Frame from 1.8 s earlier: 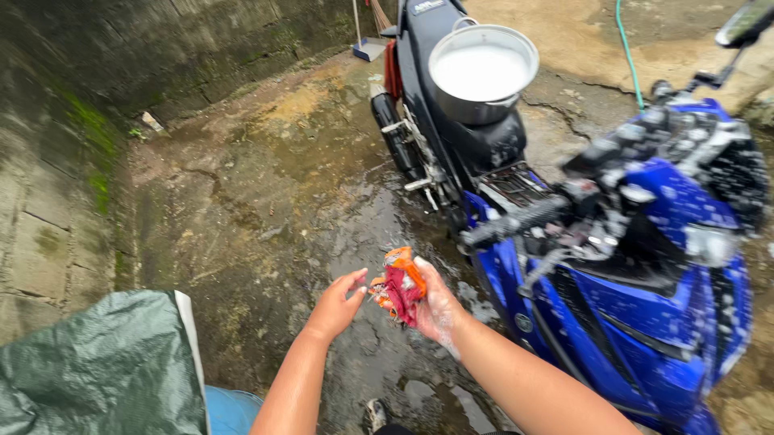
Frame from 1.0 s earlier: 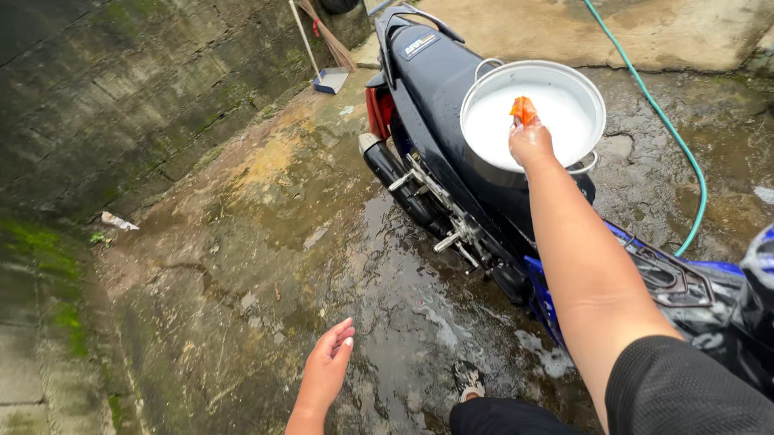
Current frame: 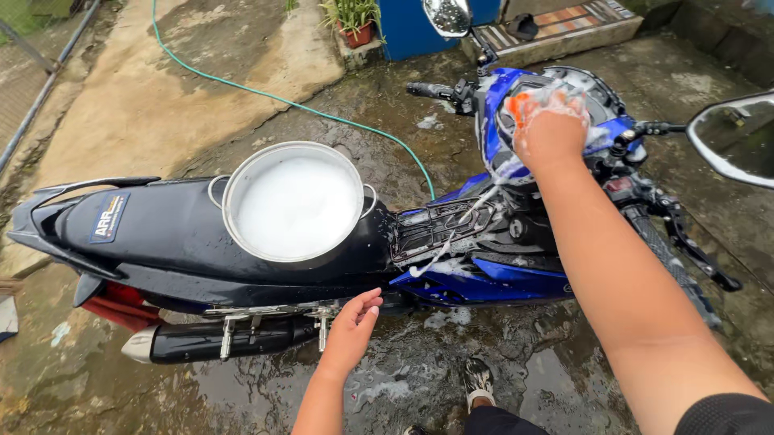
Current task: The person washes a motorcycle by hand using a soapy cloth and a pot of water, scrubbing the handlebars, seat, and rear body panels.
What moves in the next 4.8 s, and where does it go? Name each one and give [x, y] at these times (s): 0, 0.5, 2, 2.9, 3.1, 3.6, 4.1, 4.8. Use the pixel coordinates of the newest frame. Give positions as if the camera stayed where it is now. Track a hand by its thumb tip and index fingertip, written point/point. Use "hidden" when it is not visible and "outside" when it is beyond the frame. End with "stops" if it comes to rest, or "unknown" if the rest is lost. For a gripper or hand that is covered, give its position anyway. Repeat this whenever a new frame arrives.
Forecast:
orange and red wash cloth: [532, 106] [589, 230] [549, 104] [614, 124] [628, 116] [639, 120] [623, 129] [567, 129]
left hand: [375, 310]/[378, 290] [489, 276]/[495, 257] [617, 236]/[576, 201] [615, 217]/[582, 234] [621, 213]/[587, 227] [618, 213]/[585, 227] [625, 208]/[594, 221] [625, 206]/[599, 220]
right hand: [522, 129]/[533, 104] [603, 248]/[601, 243] [535, 141]/[517, 141] [607, 138]/[609, 119] [623, 116]/[619, 95] [629, 118]/[629, 96] [607, 136]/[623, 105] [566, 133]/[563, 115]

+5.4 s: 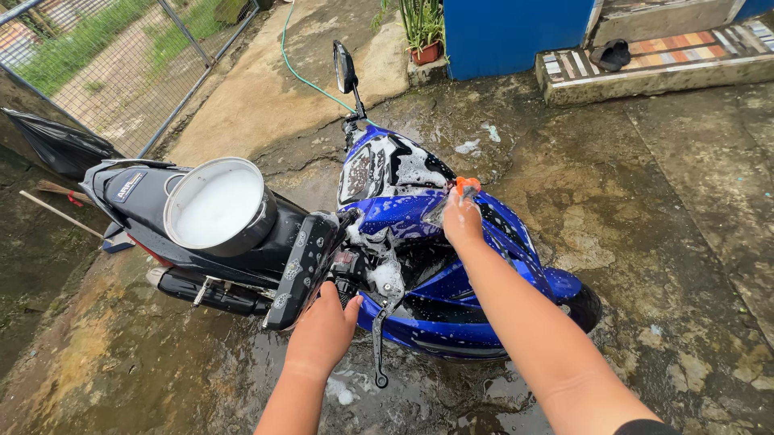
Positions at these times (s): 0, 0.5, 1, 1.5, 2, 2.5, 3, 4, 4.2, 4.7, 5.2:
orange and red wash cloth: [466, 190] [360, 269] [342, 281] [394, 258] [332, 297] [397, 276] [400, 313] [481, 251] [450, 301] [447, 327] [545, 307]
left hand: [359, 299]/[333, 305] [354, 329]/[340, 306] [346, 360]/[330, 351] [363, 363]/[337, 340] [350, 363]/[326, 349] [357, 338]/[339, 314] [354, 341]/[333, 316] [354, 345]/[325, 322] stops
right hand: [449, 197]/[460, 185] [363, 294]/[347, 266] [347, 292]/[355, 288] [398, 272]/[379, 256] [339, 305]/[323, 293] [405, 288]/[404, 259] [402, 285]/[385, 302] [435, 254]/[439, 242] [422, 330]/[418, 313] [440, 348]/[441, 316] [540, 322]/[543, 300]

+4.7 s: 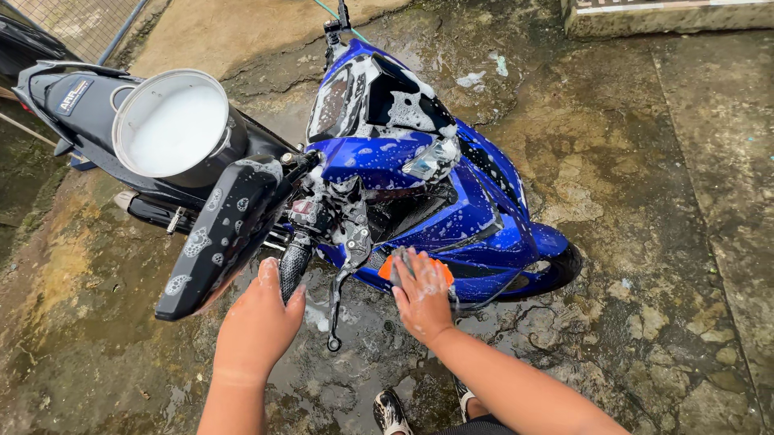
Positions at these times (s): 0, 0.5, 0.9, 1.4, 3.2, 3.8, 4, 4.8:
orange and red wash cloth: [412, 268] [514, 252] [448, 216] [2, 87] outside [458, 185] [395, 239] [410, 211]
left hand: [300, 289]/[269, 262] [305, 289]/[271, 265] [269, 246]/[287, 251] [168, 190]/[180, 189] [133, 79]/[148, 64] [360, 303]/[350, 286] [401, 305]/[389, 294] [389, 236]/[367, 222]
right hand: [403, 288]/[407, 258] [507, 266]/[513, 245] [468, 205]/[438, 199] [46, 76]/[1, 49] outside [438, 191]/[440, 175] [398, 268]/[396, 240] [402, 214]/[392, 200]

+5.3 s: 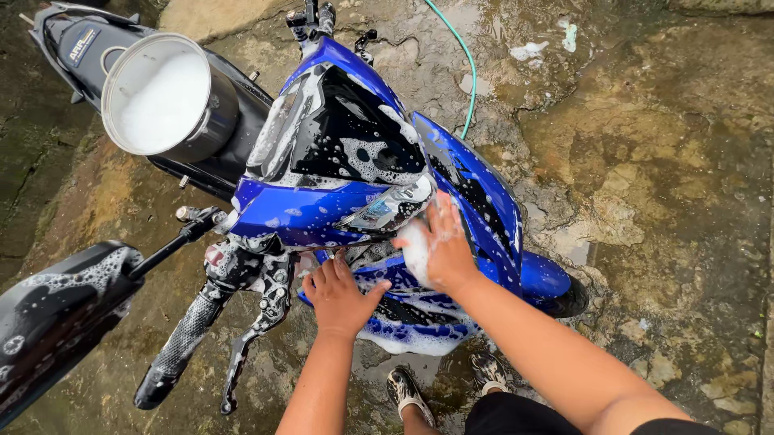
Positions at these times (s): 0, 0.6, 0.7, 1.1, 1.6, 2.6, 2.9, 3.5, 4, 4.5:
orange and red wash cloth: [423, 232] [503, 265] [512, 274] [432, 147] [478, 289] [452, 262] [456, 286] [503, 319] [381, 333] [488, 315]
left hand: [388, 284]/[335, 252] [386, 287]/[334, 252] [386, 286]/[335, 251] [388, 289]/[335, 251] [386, 287]/[335, 251] [378, 279]/[328, 243] [378, 281]/[327, 242] [377, 282]/[330, 241] [375, 282]/[328, 242] [365, 273]/[337, 263]
right hand: [414, 242]/[415, 212] [490, 270]/[498, 241] [496, 276]/[503, 246] [428, 178]/[419, 153] [471, 313]/[470, 294] [425, 269]/[430, 245] [428, 295]/[436, 272] [448, 323]/[449, 297] [363, 362]/[361, 341] [457, 341]/[452, 318]

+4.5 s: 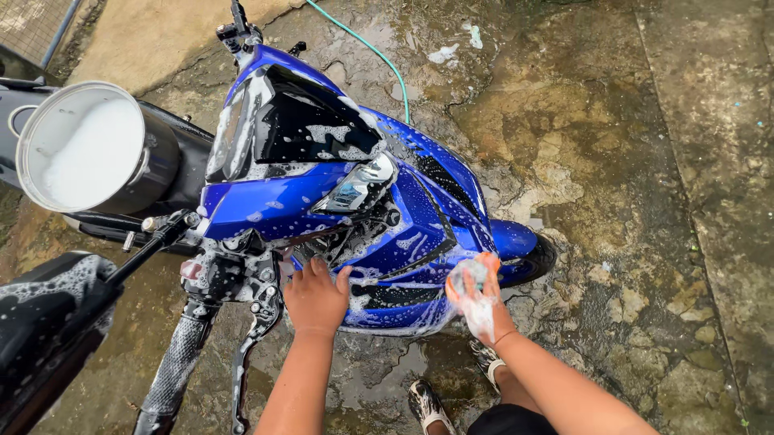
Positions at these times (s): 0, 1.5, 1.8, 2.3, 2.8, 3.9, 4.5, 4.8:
orange and red wash cloth: [472, 274] [362, 247] [388, 177] [375, 150] [336, 206] [427, 300] [410, 298] [440, 302]
left hand: [347, 267]/[318, 267] [332, 278]/[313, 260] [333, 271]/[314, 260] [333, 266]/[314, 260] [337, 278]/[321, 261] [327, 431]/[310, 416] outside outside
right hand: [452, 308]/[441, 288] [368, 273]/[353, 259] [391, 170]/[383, 152] [367, 129]/[364, 138] [310, 223]/[318, 199] [438, 342]/[425, 336] [439, 326]/[416, 319] [453, 327]/[427, 326]

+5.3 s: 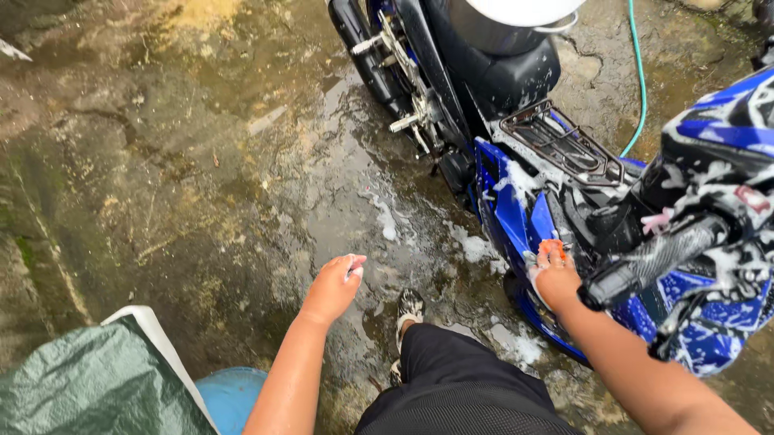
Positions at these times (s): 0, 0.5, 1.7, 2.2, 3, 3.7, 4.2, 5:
orange and red wash cloth: [549, 254] [484, 180] [537, 55] [537, 55] outside outside [549, 64] [544, 266]
metal pot with two handles: [514, 12] [514, 12] outside outside outside outside outside hidden
left hand: [358, 270]/[362, 259] [325, 167]/[330, 163] outside outside outside outside outside [506, 54]/[535, 47]
right hand: [535, 273]/[536, 265] [495, 163]/[492, 164] [566, 1]/outside outside/[600, 20] outside outside outside [560, 242]/[567, 231]

